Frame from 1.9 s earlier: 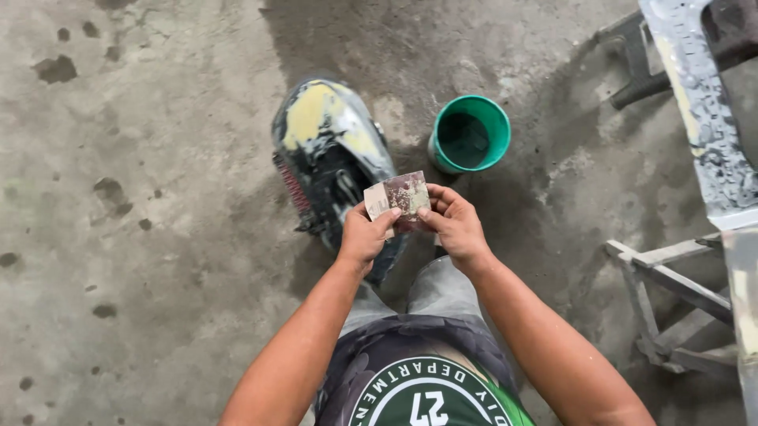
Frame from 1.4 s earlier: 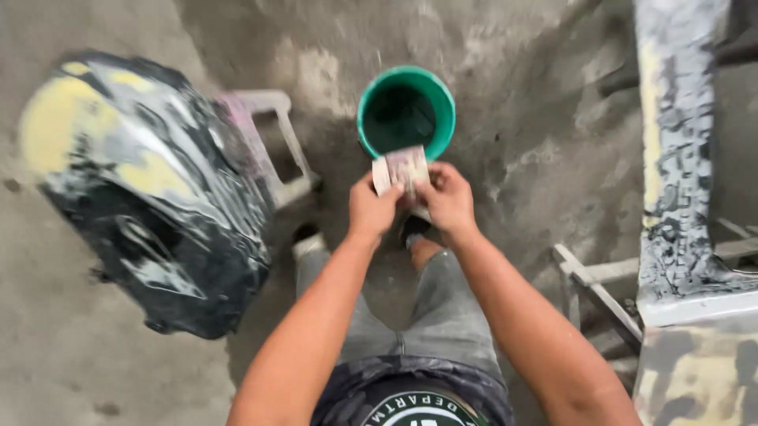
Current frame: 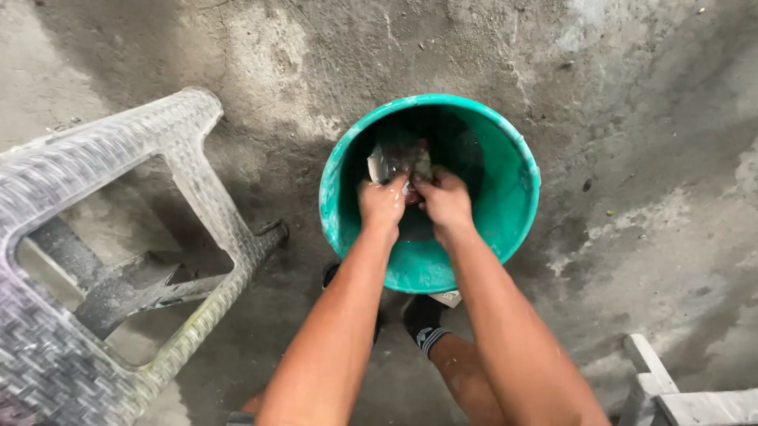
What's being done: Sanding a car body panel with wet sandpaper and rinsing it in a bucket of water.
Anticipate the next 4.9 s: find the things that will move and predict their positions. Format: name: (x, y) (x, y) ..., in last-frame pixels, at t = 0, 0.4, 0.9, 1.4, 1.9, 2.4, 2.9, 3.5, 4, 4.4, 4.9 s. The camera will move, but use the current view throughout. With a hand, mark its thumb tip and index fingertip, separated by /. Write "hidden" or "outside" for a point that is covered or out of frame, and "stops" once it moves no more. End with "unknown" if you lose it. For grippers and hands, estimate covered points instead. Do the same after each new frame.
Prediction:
red and beige sandpaper: (398, 162) (395, 166) (391, 172) (402, 175) (397, 179) (387, 179) (400, 179) (394, 202) (390, 189) (390, 178) (416, 203)
small black sanding pad: hidden hidden hidden hidden hidden hidden (416, 228) (436, 185) (448, 184) (448, 180) (459, 201)
left hand: (408, 169)/(406, 176) (387, 171)/(387, 167) (408, 184)/(403, 181) (392, 191)/(391, 180) (383, 191)/(376, 183) (388, 182)/(385, 178) (396, 188)/(396, 180) (401, 208)/(398, 196) (395, 197)/(398, 197) (393, 191)/(386, 193) (415, 211)/(411, 192)
right hand: (416, 181)/(415, 173) (413, 180)/(413, 176) (420, 168)/(409, 182) (420, 179)/(415, 180) (413, 185)/(413, 183) (444, 177)/(453, 144) (416, 223)/(418, 205) (422, 194)/(436, 188) (433, 179)/(447, 166) (438, 193)/(442, 185) (442, 206)/(449, 197)

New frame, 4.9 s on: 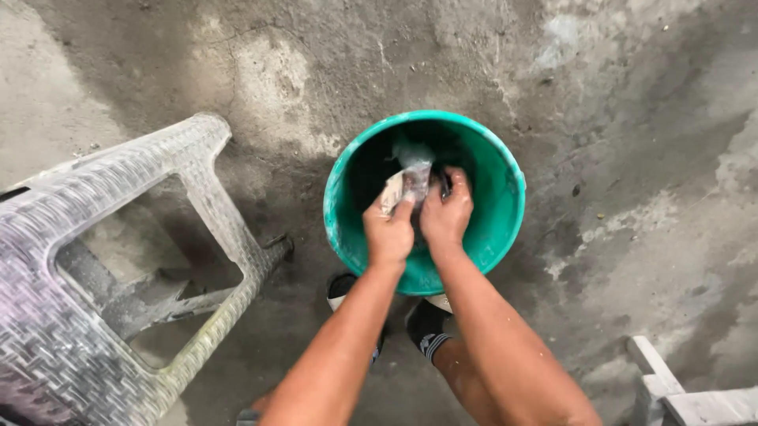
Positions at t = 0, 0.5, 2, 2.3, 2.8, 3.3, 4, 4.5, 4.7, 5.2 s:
red and beige sandpaper: (405, 188) (380, 169) (456, 326) (473, 394) (428, 362) outside hidden outside outside outside
small black sanding pad: (443, 183) (442, 172) (518, 318) (516, 390) hidden hidden hidden hidden hidden hidden
left hand: (404, 195)/(400, 179) (381, 173)/(375, 172) (452, 343)/(447, 309) (466, 382)/(467, 332) (410, 373)/(421, 335) outside unknown
right hand: (428, 189)/(433, 181) (416, 175)/(424, 167) (521, 316)/(514, 294) (503, 395)/(529, 374) (496, 278)/(526, 241) outside unknown

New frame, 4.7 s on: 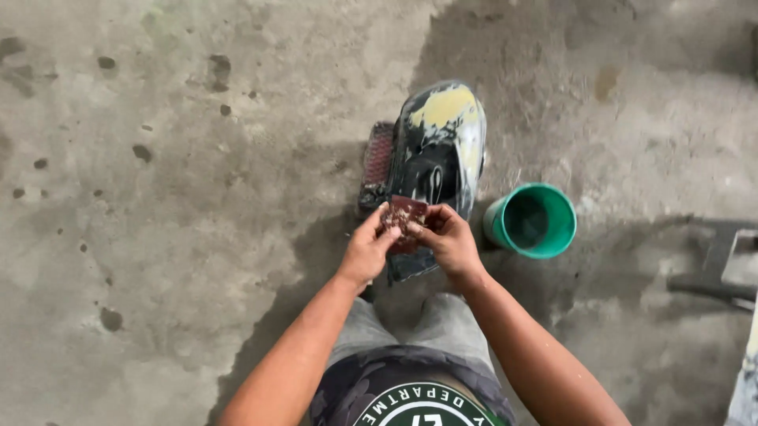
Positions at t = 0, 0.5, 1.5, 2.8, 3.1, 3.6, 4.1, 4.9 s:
red and beige sandpaper: (405, 221) (364, 177) (393, 147) (388, 126) (422, 93) (415, 94) (409, 105) (416, 99)
black fuel tank with yellow filler patches: (434, 174) (434, 174) (403, 165) (401, 153) stops
left hand: (400, 233)/(395, 207) (359, 189)/(360, 179) (372, 152)/(389, 137) (374, 138)/(384, 120) (403, 111)/(415, 96) (399, 108)/(409, 93) (394, 118)/(403, 103) (405, 111)/(410, 98)
right hand: (414, 224)/(417, 214) (400, 186)/(418, 166) (408, 155)/(433, 130) (398, 160)/(425, 133) stops

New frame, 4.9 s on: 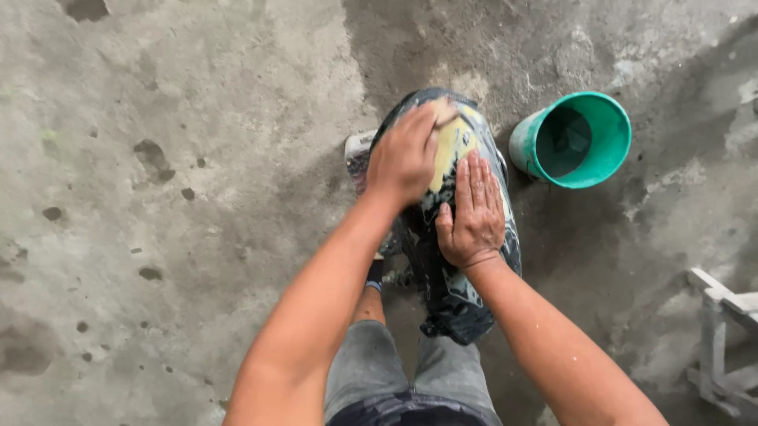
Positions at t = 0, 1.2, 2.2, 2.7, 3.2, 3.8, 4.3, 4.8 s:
red and beige sandpaper: (442, 112) (411, 176) (427, 126) (421, 115) (429, 112) (427, 132) (439, 122) (446, 116)
left hand: (433, 135)/(432, 111) (403, 201)/(403, 174) (416, 150)/(413, 126) (415, 139)/(414, 120) (431, 145)/(424, 109) (426, 156)/(423, 129) (436, 145)/(433, 115) (442, 143)/(442, 109)

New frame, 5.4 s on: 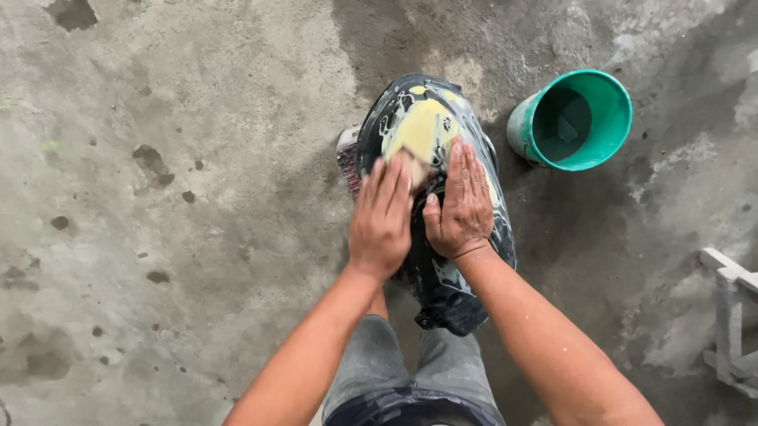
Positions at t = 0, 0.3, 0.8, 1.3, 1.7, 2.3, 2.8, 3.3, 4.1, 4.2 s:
red and beige sandpaper: (411, 168) (436, 91) (433, 95) (399, 120) (396, 172) (388, 139) (386, 180) (395, 209) (381, 196) (390, 211)
black fuel tank with yellow filler patches: (439, 199) (439, 199) (438, 198) (435, 203) (434, 201) (427, 195) (424, 204) stops
left hand: (409, 199)/(404, 167) (428, 118)/(424, 84) (425, 129)/(422, 93) (400, 141)/(391, 112) (404, 197)/(387, 166) (398, 166)/(378, 136) (396, 205)/(377, 175) (401, 227)/(384, 198) (393, 215)/(373, 191) (405, 226)/(380, 199)
right hand: (432, 198)/(459, 146) (432, 200)/(456, 148) (431, 196)/(452, 145) (428, 195)/(442, 146) (429, 194)/(443, 146) (427, 195)/(441, 148) (427, 195)/(439, 148) stops

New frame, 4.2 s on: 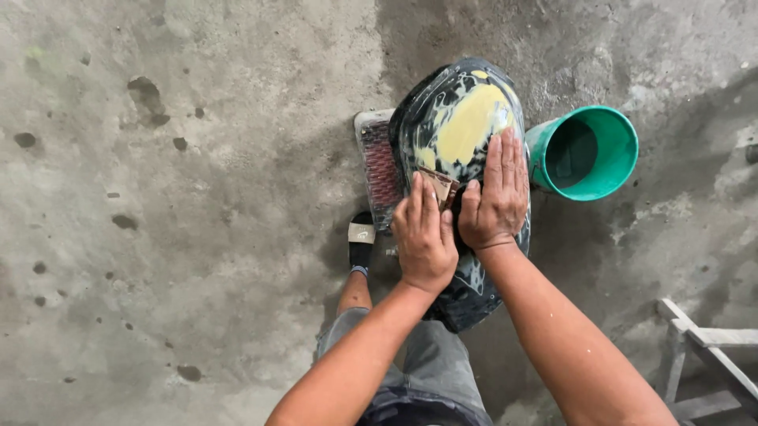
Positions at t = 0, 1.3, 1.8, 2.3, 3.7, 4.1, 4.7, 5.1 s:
red and beige sandpaper: (437, 189) (439, 204) (432, 210) (519, 243) (567, 145) stops
black fuel tank with yellow filler patches: (462, 189) (464, 192) (469, 175) (456, 174) stops
left hand: (448, 208)/(427, 175) (452, 226)/(427, 191) (407, 207)/(415, 184) (490, 225)/(506, 229) (536, 185)/(527, 172) (506, 193)/(495, 186) (538, 189)/(532, 198) (541, 216)/(534, 210)
right hand: (473, 182)/(499, 134) (479, 179)/(504, 134) (438, 271)/(457, 233) (498, 299)/(522, 261) (560, 182)/(564, 166) (520, 196)/(520, 187) (539, 181)/(527, 185) (548, 192)/(536, 193)

